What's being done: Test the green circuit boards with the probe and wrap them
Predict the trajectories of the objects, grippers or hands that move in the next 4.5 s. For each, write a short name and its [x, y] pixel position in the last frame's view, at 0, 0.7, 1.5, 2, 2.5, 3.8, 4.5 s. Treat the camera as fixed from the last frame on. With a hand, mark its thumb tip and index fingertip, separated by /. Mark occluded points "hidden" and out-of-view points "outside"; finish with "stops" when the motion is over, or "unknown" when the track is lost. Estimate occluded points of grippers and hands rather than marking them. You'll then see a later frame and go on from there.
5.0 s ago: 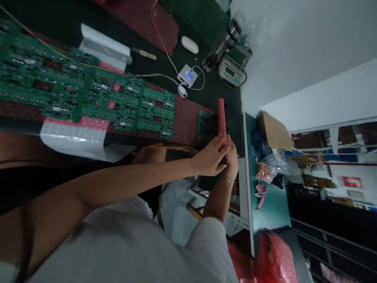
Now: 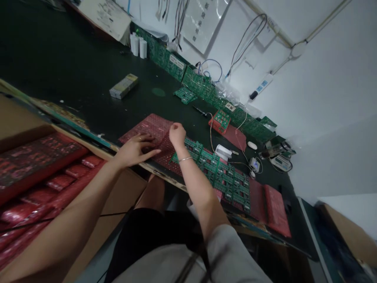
long red bubble wrap sheet: [165, 145] [189, 169] [184, 168] [189, 163] [192, 161] [215, 183] [210, 171]
green circuit board: [188, 153] [176, 150] [166, 149] [169, 154] hidden hidden hidden
left hand: [158, 152]/[155, 149] [154, 151]/[158, 145] [145, 138]/[126, 126] [173, 145]/[171, 143] [180, 160]/[177, 148] [203, 162]/[203, 150] [203, 170]/[198, 155]
right hand: [170, 126]/[167, 125] [182, 149]/[178, 141] [169, 147]/[165, 143] [171, 148]/[168, 149] [204, 166]/[202, 163] unknown

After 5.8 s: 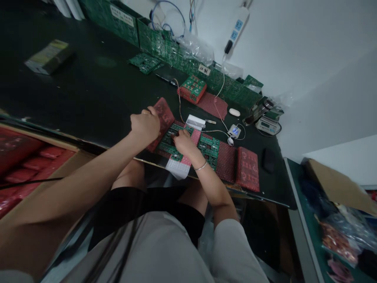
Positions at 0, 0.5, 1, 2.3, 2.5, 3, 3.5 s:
long red bubble wrap sheet: [191, 145] [193, 144] [188, 145] [197, 146] [197, 146] [210, 148] [208, 153]
green circuit board: [208, 151] [207, 152] [198, 150] [181, 142] [180, 142] [188, 150] hidden
left hand: [162, 127]/[150, 105] [188, 144]/[188, 137] [183, 144]/[171, 124] [175, 127]/[146, 111] [175, 130]/[147, 109] [185, 126]/[184, 114] [200, 150]/[192, 129]
right hand: [175, 138]/[173, 138] [197, 145]/[194, 143] [194, 152]/[191, 147] [180, 141]/[176, 138] [180, 141]/[176, 138] [183, 141]/[178, 142] [205, 162]/[210, 154]

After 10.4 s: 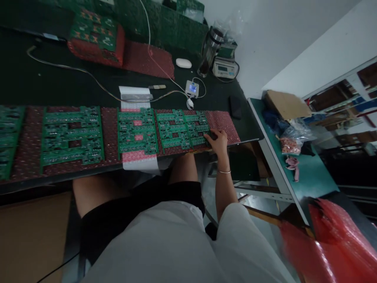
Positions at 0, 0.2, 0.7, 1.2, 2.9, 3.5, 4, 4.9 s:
green circuit board: [9, 141] [9, 141] [2, 146] outside [31, 134] stops
green circuit board: [72, 136] [72, 136] [72, 136] [75, 139] [89, 130] stops
test probe with cable: [47, 36] [47, 36] [47, 36] [47, 36] [47, 36] [26, 41] [33, 32] [31, 28]
right hand: [204, 133]/[209, 130] [203, 133]/[209, 131] [201, 136]/[207, 132] [201, 137]/[206, 132] [212, 126]/[215, 120] [170, 93]/[159, 86] [217, 53]/[216, 54] [303, 61]/[295, 67]

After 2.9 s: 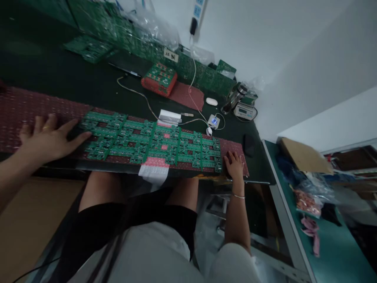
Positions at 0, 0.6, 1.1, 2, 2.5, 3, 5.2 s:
long red bubble wrap sheet: [144, 141] [144, 141] [144, 141] [144, 141] [144, 141] [144, 141] [138, 136]
test probe with cable: [128, 72] [121, 75] [128, 72] [127, 69] stops
left hand: [88, 129]/[73, 120] [122, 89]/[129, 87] unknown
right hand: [226, 157]/[229, 152] [197, 122]/[189, 115] [242, 102]/[240, 102] [319, 122]/[311, 125] [217, 133]/[219, 136] [215, 136]/[214, 138] [232, 142]/[230, 145]

